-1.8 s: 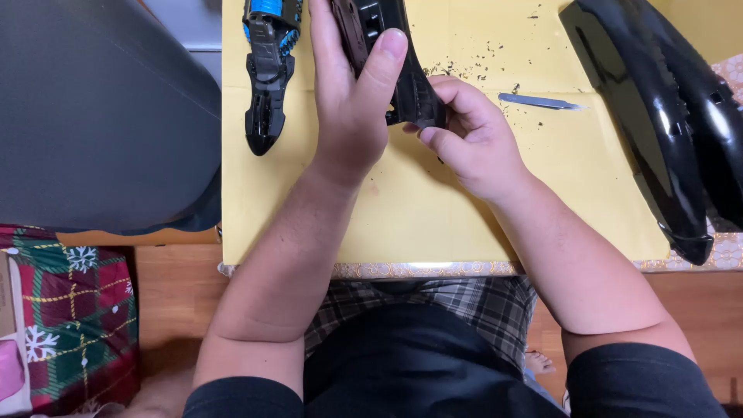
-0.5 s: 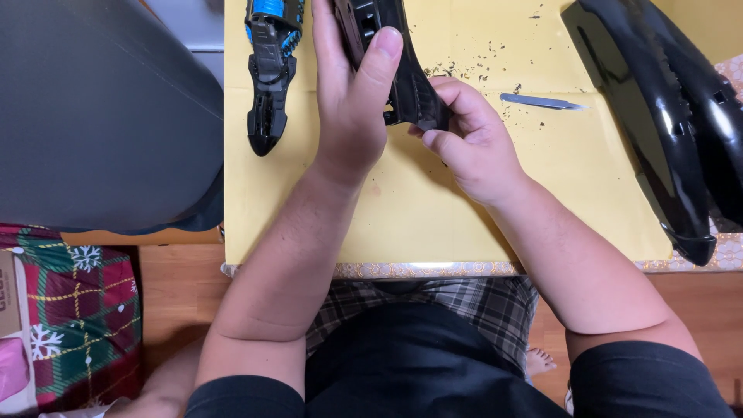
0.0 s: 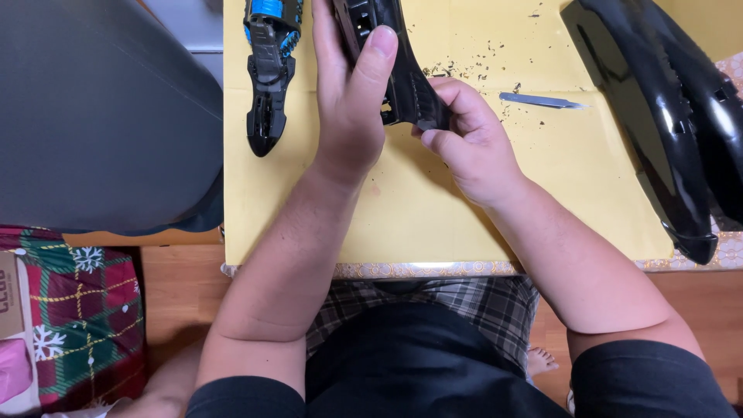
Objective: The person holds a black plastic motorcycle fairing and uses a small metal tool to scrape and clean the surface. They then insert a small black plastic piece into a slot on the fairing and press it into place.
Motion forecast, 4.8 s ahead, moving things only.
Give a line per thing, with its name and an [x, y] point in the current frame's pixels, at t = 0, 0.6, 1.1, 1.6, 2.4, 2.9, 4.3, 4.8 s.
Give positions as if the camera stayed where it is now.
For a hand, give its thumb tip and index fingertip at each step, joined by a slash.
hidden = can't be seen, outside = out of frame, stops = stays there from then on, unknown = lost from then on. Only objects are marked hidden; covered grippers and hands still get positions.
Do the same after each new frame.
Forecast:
black plastic motorcycle fairing: [383, 46] [383, 46] [370, 42] [373, 37] [383, 45] [339, 28] [369, 35] [367, 31]
left hand: [383, 31]/outside [379, 31]/outside [362, 19]/outside [438, 80]/outside [465, 98]/outside [403, 89]/outside [337, 49]/[392, 19] [357, 39]/outside
right hand: [428, 138]/[421, 108] [427, 139]/[421, 109] [439, 120]/[443, 84] [426, 118]/[437, 130] [434, 124]/[440, 134] [430, 134]/[431, 143] [442, 136]/[441, 100] [442, 141]/[443, 113]

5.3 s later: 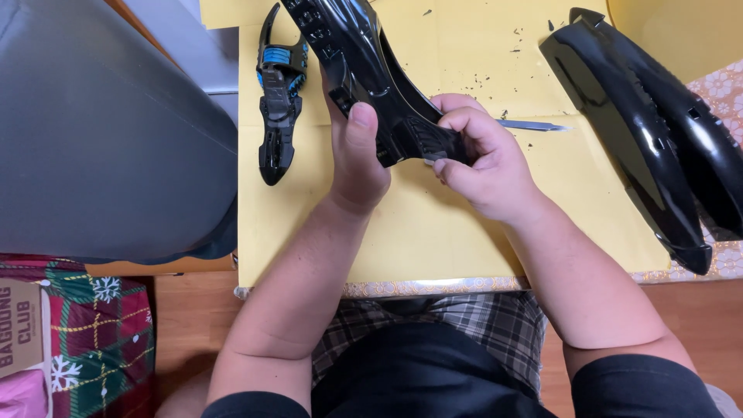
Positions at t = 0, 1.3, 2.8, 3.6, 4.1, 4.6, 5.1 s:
black plastic motorcycle fairing: [369, 79] [372, 77] [375, 76] [370, 74] [355, 72] [392, 26] [406, 71]
left hand: [364, 105]/[349, 46] [375, 102]/[338, 37] [374, 102]/[335, 36] [342, 75]/[335, 28] [328, 91]/[372, 59] [363, 75]/[289, 28] [461, 126]/[440, 128]
right hand: [438, 166]/[439, 142] [436, 165]/[438, 141] [437, 169]/[435, 142] [448, 161]/[430, 117] [436, 156]/[435, 108] [501, 120]/[508, 84] [520, 149]/[538, 70]

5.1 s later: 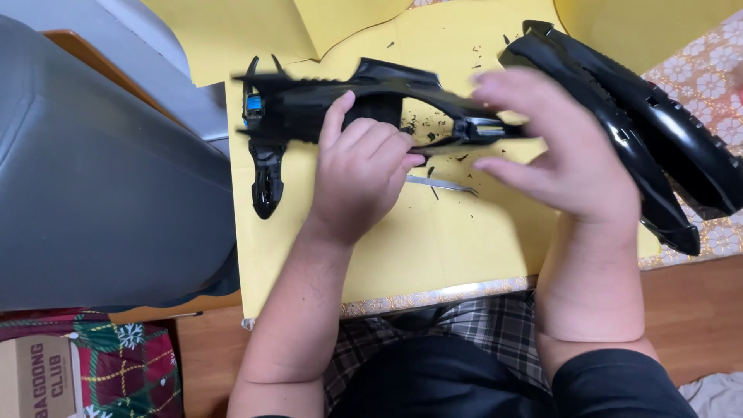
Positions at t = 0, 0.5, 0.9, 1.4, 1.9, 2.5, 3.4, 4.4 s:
black plastic motorcycle fairing: [366, 107] [418, 147] [457, 99] [415, 145] [432, 151] [439, 152] stops
curved metal tweezers: [441, 183] [478, 146] [509, 115] [551, 73] [547, 89] stops
left hand: [423, 148]/[404, 152] [442, 199]/[420, 193] [495, 166]/[451, 185] [429, 143]/[404, 148] [430, 156]/[414, 160] [433, 161]/[415, 164] stops
right hand: [478, 162]/[478, 92] [452, 171]/[454, 166] [464, 88]/[467, 74] [556, 70]/[539, 67] [534, 87]/[534, 80] [526, 89]/[530, 83] stops

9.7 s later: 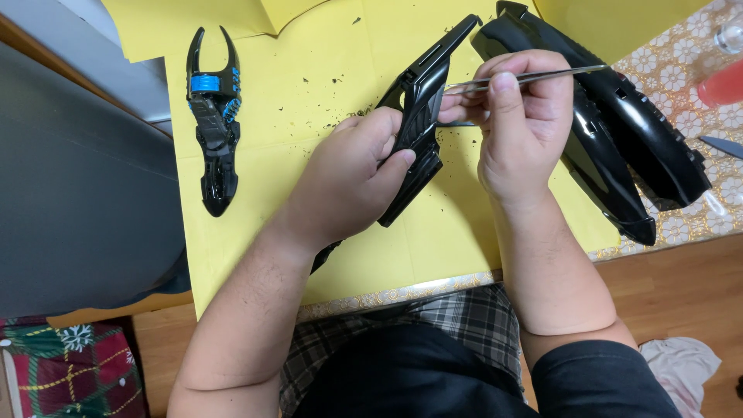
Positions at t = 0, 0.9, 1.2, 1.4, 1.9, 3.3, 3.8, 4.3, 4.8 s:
black plastic motorcycle fairing: [410, 144] [410, 145] [410, 145] [411, 145] [411, 145] [377, 117] [376, 159] [383, 176] [383, 175]
curved metal tweezers: [525, 78] [524, 79] [523, 80] [525, 78] [523, 79] hidden [444, 149] stops
small thin dark pin: hidden hidden hidden hidden hidden hidden [540, 51] [428, 89] [416, 91]
left hand: [401, 155]/[382, 159] [403, 155]/[382, 160] [404, 154]/[382, 160] [403, 154]/[382, 160] [402, 155]/[380, 160] [373, 123]/[371, 121] [381, 131]/[364, 145] [397, 134]/[393, 129] [401, 142]/[395, 139]
right hand: [503, 73]/[507, 72] [501, 76]/[506, 73] [499, 77]/[503, 74] [506, 73]/[507, 72] [500, 76]/[504, 73] [423, 135]/[427, 134] [536, 51]/[541, 50] [429, 89]/[447, 90] [423, 96]/[419, 95]

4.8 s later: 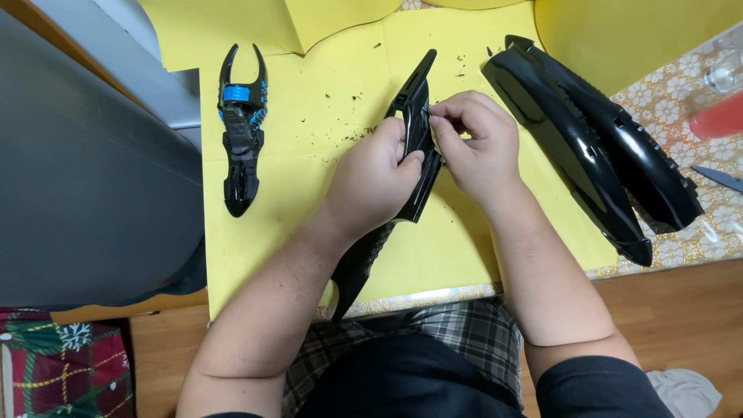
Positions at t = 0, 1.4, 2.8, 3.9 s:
small thin dark pin: [431, 110] [446, 103] [440, 111] [458, 89]
left hand: [415, 156]/[409, 153] [416, 159]/[411, 162] [416, 158]/[408, 162] [420, 168]/[424, 163]
right hand: [437, 115]/[433, 114] [455, 106]/[450, 113] [446, 114]/[445, 121] [471, 106]/[455, 100]

